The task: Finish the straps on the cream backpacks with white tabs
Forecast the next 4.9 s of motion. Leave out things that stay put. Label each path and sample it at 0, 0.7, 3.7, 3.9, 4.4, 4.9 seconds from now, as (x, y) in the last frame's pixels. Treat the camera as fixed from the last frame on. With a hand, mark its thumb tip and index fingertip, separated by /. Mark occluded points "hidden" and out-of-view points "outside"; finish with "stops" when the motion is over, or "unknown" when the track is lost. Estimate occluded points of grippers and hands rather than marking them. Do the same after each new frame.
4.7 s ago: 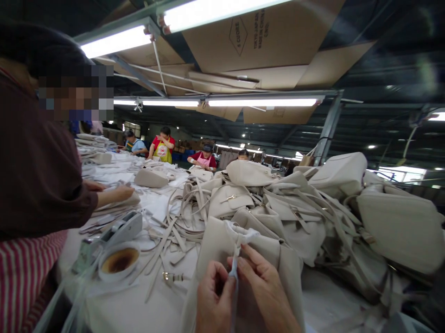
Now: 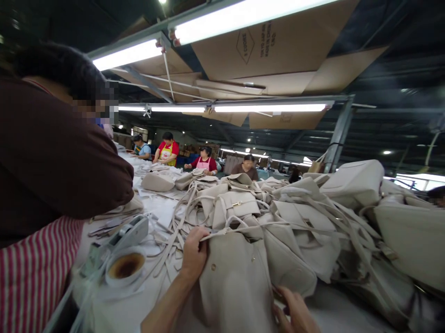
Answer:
cream backpack: (236, 287) (237, 294) (238, 289) (240, 284) (234, 268) (243, 272)
left hand: (208, 239)/(212, 240) (197, 286)/(221, 277) (226, 249)/(226, 250) (226, 249)/(226, 249) (226, 237)/(227, 246) (236, 232)/(243, 237)
right hand: (275, 295)/(274, 289) (248, 288)/(246, 286) (218, 292)/(218, 299) (218, 293)/(218, 301) (231, 251)/(232, 263) (235, 263)/(234, 270)

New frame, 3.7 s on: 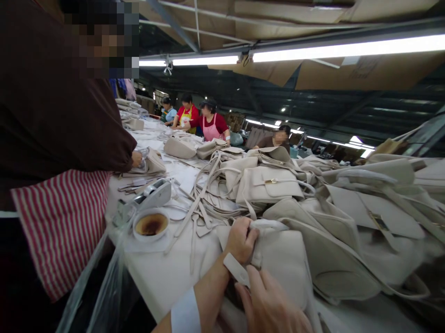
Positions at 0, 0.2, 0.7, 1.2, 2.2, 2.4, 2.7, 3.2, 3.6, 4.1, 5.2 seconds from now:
cream backpack: (271, 277) (272, 272) (272, 259) (289, 269) (280, 283) (279, 283) (280, 285) (283, 285) (275, 284) (272, 292) (280, 292)
left hand: (256, 230)/(256, 231) (256, 230)/(256, 230) (264, 221)/(263, 231) (283, 219)/(290, 226) (282, 261)/(275, 256) (273, 259)/(273, 257) (275, 257)/(277, 257) (280, 256)/(278, 260) (281, 261)/(274, 255) (270, 258)/(257, 247) (281, 244)/(272, 240)
right hand: (246, 276)/(246, 282) (245, 273)/(243, 280) (269, 237)/(268, 250) (279, 257)/(271, 260) (281, 258)/(275, 235) (283, 260)/(281, 237) (287, 264)/(290, 256) (284, 265)/(281, 263) (278, 264)/(268, 259) (272, 272)/(270, 271) (274, 324)/(261, 310)

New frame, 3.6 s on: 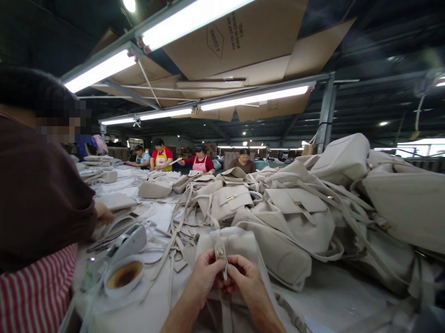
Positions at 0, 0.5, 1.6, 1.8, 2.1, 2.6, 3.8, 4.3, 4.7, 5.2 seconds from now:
cream backpack: (227, 282) (226, 291) (235, 290) (232, 289) (235, 289) (234, 292) (233, 294) (228, 285) (220, 274) (222, 276)
white tissue paper wrap: hidden hidden outside outside outside outside outside (279, 303) (246, 290) (212, 277)
left hand: (228, 261)/(227, 260) (220, 261)/(214, 257) (227, 248)/(226, 248) (228, 259)/(226, 252) (226, 264)/(226, 261) (225, 266)/(225, 263) (222, 264)/(223, 261) (217, 251)/(221, 260) (205, 252)/(214, 262) (212, 254)/(216, 268)
right hand: (224, 263)/(221, 264) (226, 274)/(225, 274) (235, 322)/(224, 314) (253, 316)/(240, 308) outside outside outside (296, 297)/(308, 273) unknown

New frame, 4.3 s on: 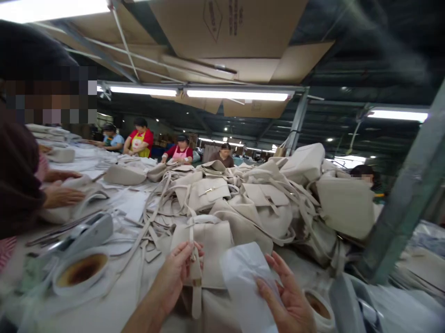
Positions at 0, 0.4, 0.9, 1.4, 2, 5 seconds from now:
cream backpack: (205, 273) (198, 263) (199, 265) (199, 265) (197, 270) (205, 266)
white tissue paper wrap: (250, 285) (222, 277) (190, 267) (183, 259) (183, 258) (193, 262)
left hand: (197, 242)/(199, 249) (185, 243)/(192, 252) (191, 245)/(193, 258) (184, 246)/(182, 261) (184, 250)/(179, 255) (196, 238)/(191, 241)

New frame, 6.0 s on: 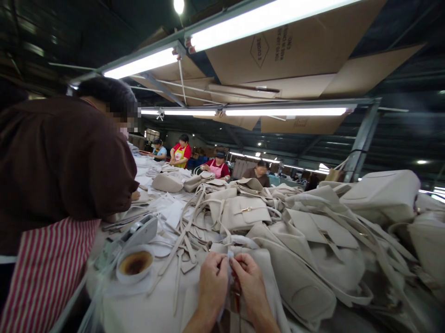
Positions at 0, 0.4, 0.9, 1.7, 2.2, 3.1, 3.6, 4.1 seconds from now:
cream backpack: (238, 294) (238, 299) (242, 309) (244, 308) (244, 311) (232, 300) stops
white tissue paper wrap: (229, 277) (227, 280) (220, 298) (223, 291) (224, 293) (224, 290) (217, 302) (219, 301)
piece of clear tape: hidden hidden hidden outside outside (227, 267) (228, 271) (230, 271)
left hand: (228, 260)/(233, 263) (229, 261)/(226, 266) (232, 269)/(228, 263) (228, 272)/(228, 266) (228, 269)/(227, 265) (223, 279)/(228, 285) (226, 271)/(224, 279) (224, 270)/(220, 278)

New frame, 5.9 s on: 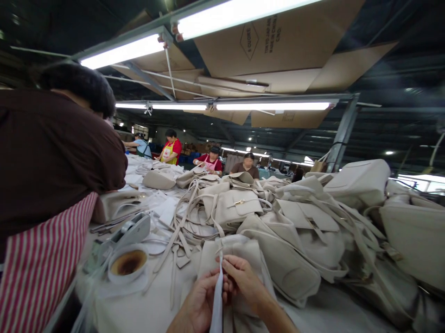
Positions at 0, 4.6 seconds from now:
left hand: (228, 276)/(226, 272) (181, 255)/(182, 251)

